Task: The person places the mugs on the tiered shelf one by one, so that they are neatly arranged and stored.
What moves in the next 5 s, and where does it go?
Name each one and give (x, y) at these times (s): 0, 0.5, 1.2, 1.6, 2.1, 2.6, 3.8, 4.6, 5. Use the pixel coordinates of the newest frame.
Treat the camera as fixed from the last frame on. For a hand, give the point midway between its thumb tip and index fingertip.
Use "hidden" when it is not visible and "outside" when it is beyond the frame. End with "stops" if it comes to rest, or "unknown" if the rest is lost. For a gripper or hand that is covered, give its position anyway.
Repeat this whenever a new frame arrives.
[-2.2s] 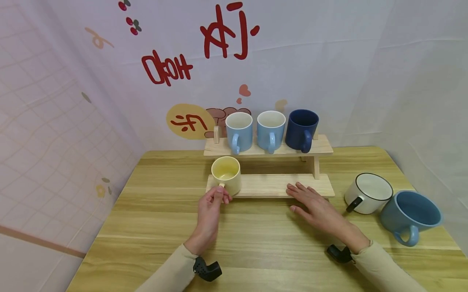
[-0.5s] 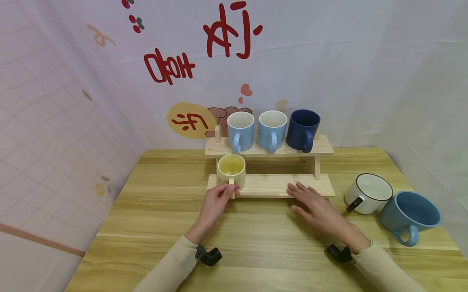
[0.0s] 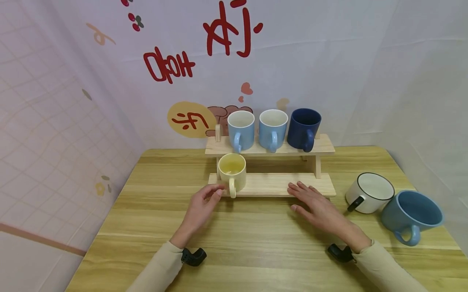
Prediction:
white mug with black rim and handle: (370, 192) (370, 192) (370, 192) (370, 192) (370, 192) (370, 192) (367, 192) (365, 185) (356, 183)
left hand: (223, 190) (213, 185) stops

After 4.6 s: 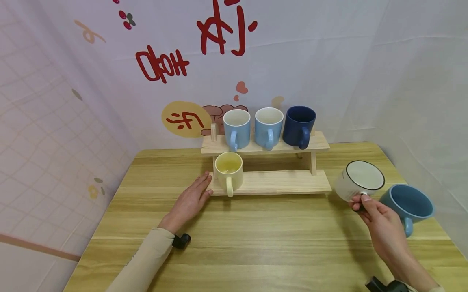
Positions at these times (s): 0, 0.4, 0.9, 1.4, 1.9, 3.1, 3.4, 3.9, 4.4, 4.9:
white mug with black rim and handle: (360, 181) (351, 179) (333, 176) (314, 174) (293, 173) (265, 171) (262, 170) stops
right hand: (360, 199) (352, 201) (334, 202) (315, 201) (296, 198) (267, 192) (263, 190) (260, 186) (258, 190) (269, 192)

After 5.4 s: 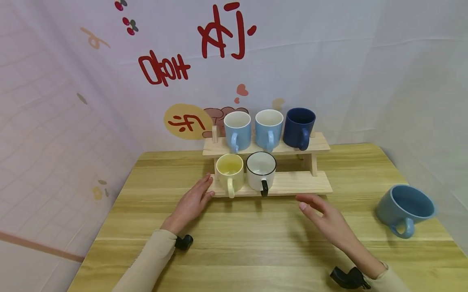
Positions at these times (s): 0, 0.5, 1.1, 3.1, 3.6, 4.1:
right hand: (299, 201) (350, 199) (410, 208) (407, 226) unknown

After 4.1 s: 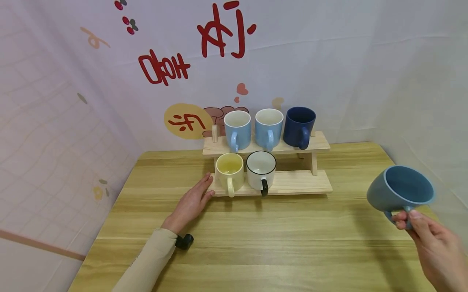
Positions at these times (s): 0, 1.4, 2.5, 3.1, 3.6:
large teal-blue mug: hidden (346, 179) (309, 174) (299, 172) (294, 169)

